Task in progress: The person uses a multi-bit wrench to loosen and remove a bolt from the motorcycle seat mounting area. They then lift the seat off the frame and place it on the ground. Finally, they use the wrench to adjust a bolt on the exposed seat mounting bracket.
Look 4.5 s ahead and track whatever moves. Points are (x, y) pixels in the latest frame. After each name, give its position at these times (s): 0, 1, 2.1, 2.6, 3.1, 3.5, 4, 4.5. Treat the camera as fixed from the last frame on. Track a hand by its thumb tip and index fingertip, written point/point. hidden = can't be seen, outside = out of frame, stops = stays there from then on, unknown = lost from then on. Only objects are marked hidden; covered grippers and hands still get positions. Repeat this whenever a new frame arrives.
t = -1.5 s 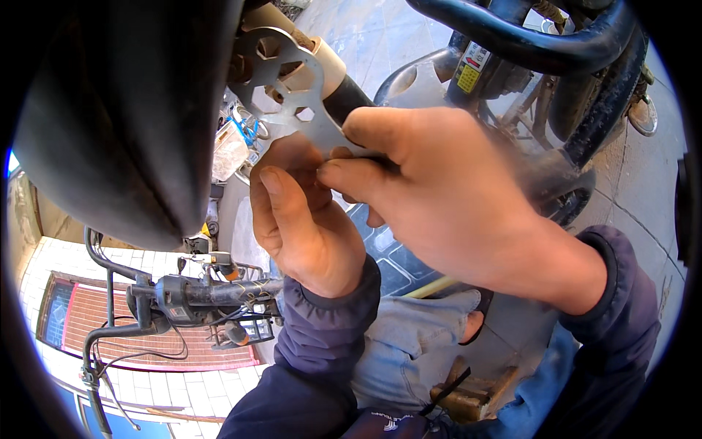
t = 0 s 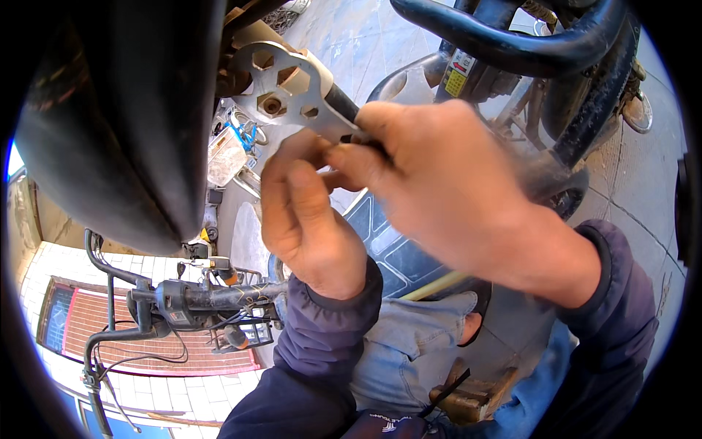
flat silver multi-hole wrench: (332, 123) (361, 103) (422, 154) (398, 151) (355, 163) (331, 152) (287, 136) (287, 137)
left hand: (288, 170)/(309, 136) (273, 173)/(300, 134) (395, 187)/(397, 178) (292, 180)/(318, 146) (289, 195)/(297, 136) (276, 191)/(303, 137) (249, 182)/(281, 134) (252, 175)/(285, 134)
right hand: (351, 155)/(376, 153) (377, 137)/(404, 135) (446, 173)/(443, 134) (437, 171)/(437, 142) (382, 202)/(399, 198) (345, 186)/(356, 187) (303, 174)/(312, 176) (295, 166)/(300, 170)

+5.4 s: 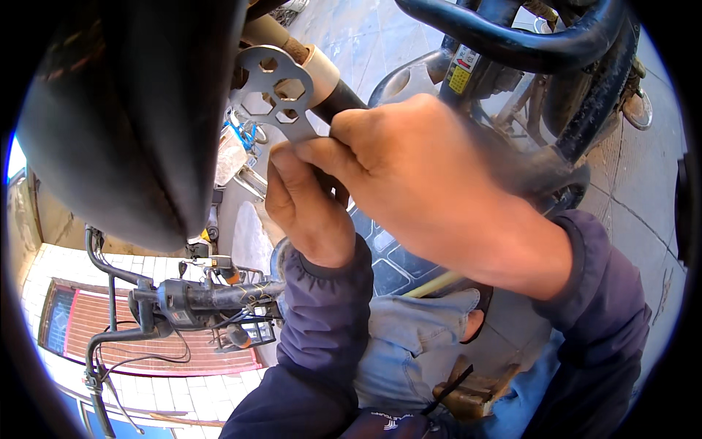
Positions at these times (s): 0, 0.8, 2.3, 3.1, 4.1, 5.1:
flat silver multi-hole wrench: (296, 127) (279, 128) (327, 96) (352, 141) (269, 133) (278, 130)
left hand: (274, 155)/(320, 139) (292, 133)/(329, 160) (328, 80)/(405, 101) (365, 142)/(399, 174) (280, 141)/(302, 151) (262, 149)/(309, 153)
right hand: (322, 155)/(353, 156) (457, 219)/(478, 133) (445, 200)/(473, 136) (450, 207)/(472, 127) (458, 209)/(470, 124) (459, 212)/(469, 123)

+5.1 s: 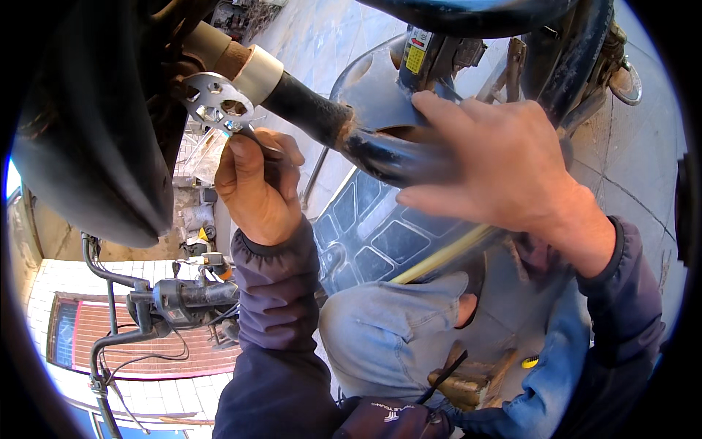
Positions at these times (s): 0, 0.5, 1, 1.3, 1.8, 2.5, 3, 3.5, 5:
flat silver multi-hole wrench: (241, 127) (250, 120) (256, 121) (244, 131) (215, 140) (211, 136) (223, 126) (226, 122) (272, 92)
left hand: (227, 147)/(274, 146) (232, 137)/(289, 135) (236, 135)/(296, 138) (229, 144)/(272, 148) (208, 153)/(227, 165) (196, 150)/(221, 159) (213, 133)/(242, 153) (219, 128)/(260, 141) (248, 89)/(338, 96)
right hand: (429, 194)/(433, 103) (428, 197)/(435, 106) (426, 199)/(435, 102) (426, 198)/(434, 102) (428, 198)/(435, 102) (429, 197)/(438, 101) (429, 197)/(435, 101) (426, 194)/(434, 102) (412, 179)/(440, 118)

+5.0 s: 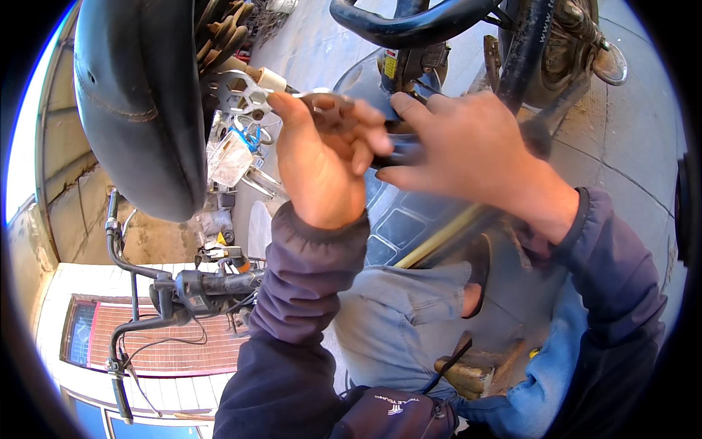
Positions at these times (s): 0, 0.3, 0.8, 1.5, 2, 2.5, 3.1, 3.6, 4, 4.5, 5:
flat silver multi-hole wrench: (280, 101) (284, 87) (291, 139) (275, 131) (273, 129) (257, 133) (244, 141) (257, 127) (255, 128) (259, 126) (261, 124)
left hand: (262, 100)/(330, 101) (262, 88)/(333, 73) (289, 147)/(332, 165) (278, 139)/(313, 153) (273, 142)/(310, 151) (263, 147)/(291, 152) (234, 160)/(258, 164) (245, 138)/(277, 144) (243, 136)/(272, 144) (245, 136)/(282, 144) (246, 134)/(289, 140)
right hand: (398, 164)/(418, 113) (400, 163)/(417, 109) (401, 174)/(417, 107) (414, 178)/(413, 105) (414, 178)/(414, 104) (414, 178)/(413, 104) (412, 178)/(412, 102) (413, 178)/(412, 102) (414, 179)/(413, 102) (415, 176)/(415, 99) (405, 174)/(417, 107)

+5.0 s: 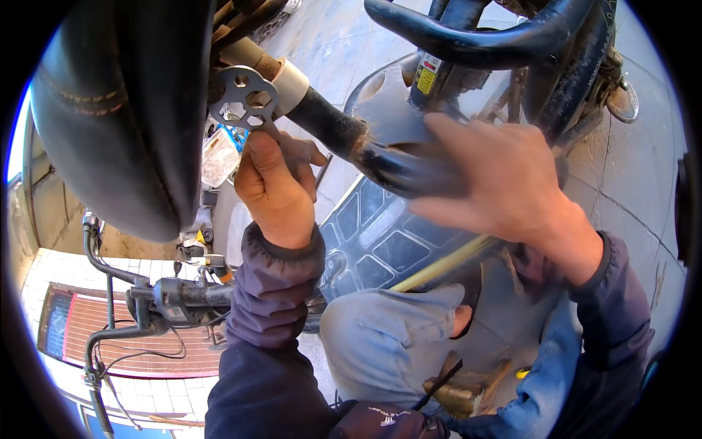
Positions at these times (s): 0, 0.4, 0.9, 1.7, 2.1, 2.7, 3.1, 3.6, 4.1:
flat silver multi-hole wrench: (267, 126) (267, 129) (300, 110) (317, 136) (278, 149) (270, 140) (252, 142) (259, 138) (266, 130)
left hand: (248, 137)/(295, 149) (246, 141)/(300, 153) (277, 120)/(357, 124) (304, 165)/(370, 175) (270, 162)/(318, 176) (259, 151)/(296, 161) (238, 162)/(285, 172) (244, 157)/(284, 167) (254, 145)/(290, 158)

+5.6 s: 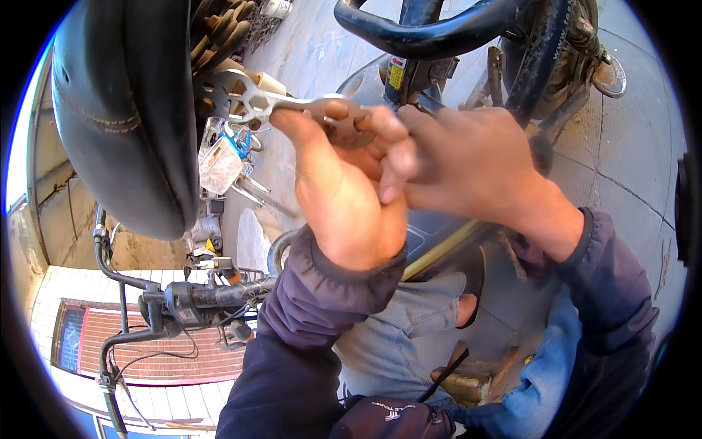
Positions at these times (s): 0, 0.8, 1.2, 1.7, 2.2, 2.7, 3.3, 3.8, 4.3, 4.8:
flat silver multi-hole wrench: (285, 106) (341, 128) (281, 151) (269, 151) (265, 139) (245, 155) (262, 139) (262, 138) (236, 151) (233, 150)
left hand: (272, 124)/(342, 106) (325, 155)/(399, 158) (278, 164)/(320, 172) (265, 164)/(302, 170) (256, 155)/(291, 156) (226, 166)/(260, 172) (251, 156)/(296, 157) (247, 153)/(284, 153) (225, 159)/(244, 165) (218, 161)/(240, 168)
right hand: (404, 178)/(422, 122) (408, 184)/(421, 122) (407, 188)/(422, 119) (406, 188)/(422, 120) (411, 188)/(421, 119) (419, 190)/(418, 118) (420, 189)/(417, 116) (420, 190)/(416, 115) (416, 190)/(418, 116) (411, 188)/(421, 118)

